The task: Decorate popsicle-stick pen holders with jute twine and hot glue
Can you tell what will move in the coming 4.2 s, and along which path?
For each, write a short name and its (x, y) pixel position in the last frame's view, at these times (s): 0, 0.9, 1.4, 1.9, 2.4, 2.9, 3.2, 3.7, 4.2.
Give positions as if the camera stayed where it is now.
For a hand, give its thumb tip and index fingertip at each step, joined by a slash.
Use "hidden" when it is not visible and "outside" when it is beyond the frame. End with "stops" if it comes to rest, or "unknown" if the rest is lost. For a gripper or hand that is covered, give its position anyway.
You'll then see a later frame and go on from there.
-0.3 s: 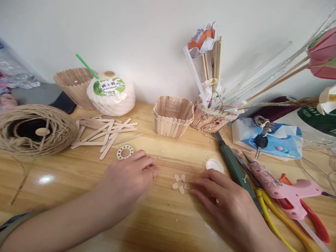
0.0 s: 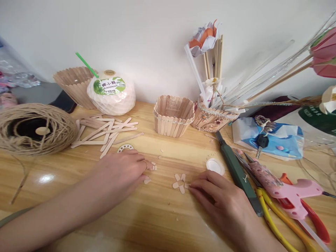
left hand: (146, 169)/(149, 171) (136, 162)/(137, 171) (139, 171)/(140, 178) (144, 175)/(145, 182) (143, 175)/(146, 183) (148, 177)/(149, 186) (151, 172)/(151, 181) (153, 156)/(142, 172) (169, 154)/(175, 160)
right hand: (195, 185)/(189, 189) (210, 179)/(205, 178) (196, 185)/(188, 187) (191, 185)/(186, 188) (193, 185)/(189, 190) (203, 180)/(196, 181) (224, 173)/(219, 174) (279, 179)/(272, 192) unknown

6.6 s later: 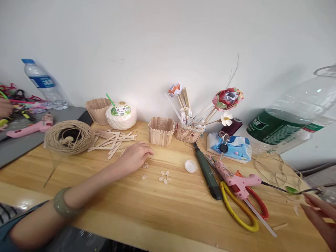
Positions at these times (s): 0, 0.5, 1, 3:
pink hot glue gun: (236, 181) (236, 181) (236, 181) outside

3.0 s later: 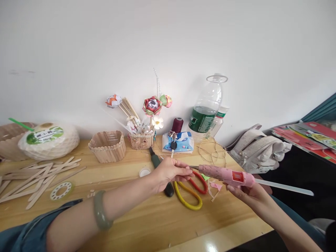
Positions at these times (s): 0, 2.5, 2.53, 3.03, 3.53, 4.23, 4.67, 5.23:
pink hot glue gun: (234, 177) (240, 162) (242, 162) (254, 162) (229, 168) (222, 180) (216, 184) (197, 186)
white plastic cap: (145, 173) (144, 173) (144, 173) (202, 166) (199, 166) stops
left hand: (191, 171)/(192, 171) (143, 172)/(147, 171) (143, 171)/(146, 172) (197, 161)/(198, 164) (176, 149)/(175, 153) (147, 154)/(149, 156) (129, 161)/(131, 163) (108, 180)/(114, 182)
right hand: (224, 182)/(211, 172) (235, 169)/(231, 169) (237, 168)/(233, 170) (245, 171)/(240, 172) (225, 176)/(231, 185) (224, 186)/(222, 175) (229, 185)/(222, 175) (205, 195)/(197, 184)

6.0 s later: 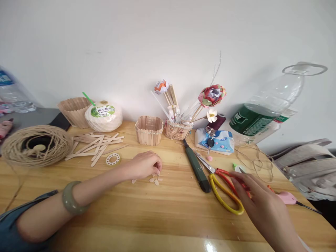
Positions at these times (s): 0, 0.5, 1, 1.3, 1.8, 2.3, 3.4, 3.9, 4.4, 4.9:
scissors with red and yellow handles: (214, 172) (215, 173) (234, 178) (234, 181) (226, 185) (208, 187) (205, 191) (205, 193) stops
small wooden petal piece: (158, 174) (158, 174) (157, 171) (157, 172) (165, 163) (189, 162) (188, 168) (188, 169) stops
left hand: (156, 169)/(159, 173) (156, 173)/(159, 175) (158, 166)/(161, 166) (155, 172)/(157, 174) (165, 165)/(165, 164) (191, 165)/(186, 160) (188, 169)/(187, 169) (188, 169)/(189, 169) (188, 170)/(188, 168) (189, 171)/(187, 171)
right hand: (233, 180)/(227, 174) (227, 191)/(226, 179) (232, 187)/(237, 186) (222, 191)/(229, 187) (211, 199)/(219, 202) (203, 208)/(194, 193) (198, 214)/(200, 205) (199, 210)/(206, 210) (192, 208)/(211, 211) (196, 209)/(203, 211)

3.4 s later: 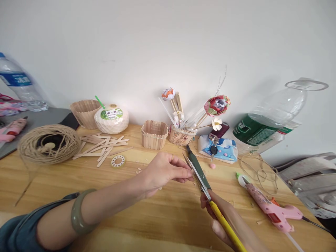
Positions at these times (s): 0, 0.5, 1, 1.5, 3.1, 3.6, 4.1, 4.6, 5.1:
scissors with red and yellow handles: (209, 199) (209, 201) (210, 201) (208, 201) (226, 190) (231, 190) (236, 189) (224, 197) (242, 209)
small wooden petal piece: (193, 174) (193, 175) (193, 175) (192, 176) (161, 177) hidden hidden hidden hidden
small wooden petal piece: (157, 178) (157, 178) (157, 178) (157, 178) (157, 178) (159, 177) (164, 166) (198, 169) (233, 154)
left hand: (193, 175)/(193, 175) (194, 175)/(194, 175) (194, 176)/(193, 174) (194, 177)/(192, 177) (159, 172)/(165, 174) (161, 175)/(165, 176) (166, 169)/(168, 169) (199, 172)/(199, 172) (233, 157)/(235, 158)
right hand: (201, 221)/(203, 213) (204, 217)/(210, 218) (196, 214)/(215, 220) (201, 216)/(207, 219) (227, 199)/(231, 194) unknown

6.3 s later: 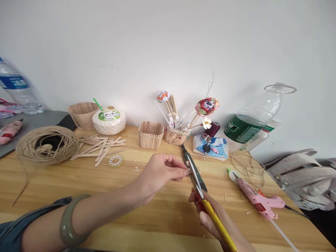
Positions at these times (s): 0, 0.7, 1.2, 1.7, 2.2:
right hand: (198, 212)/(190, 205) (194, 210)/(192, 208) (192, 209)/(196, 213) (193, 207)/(202, 213) (195, 206)/(199, 215)

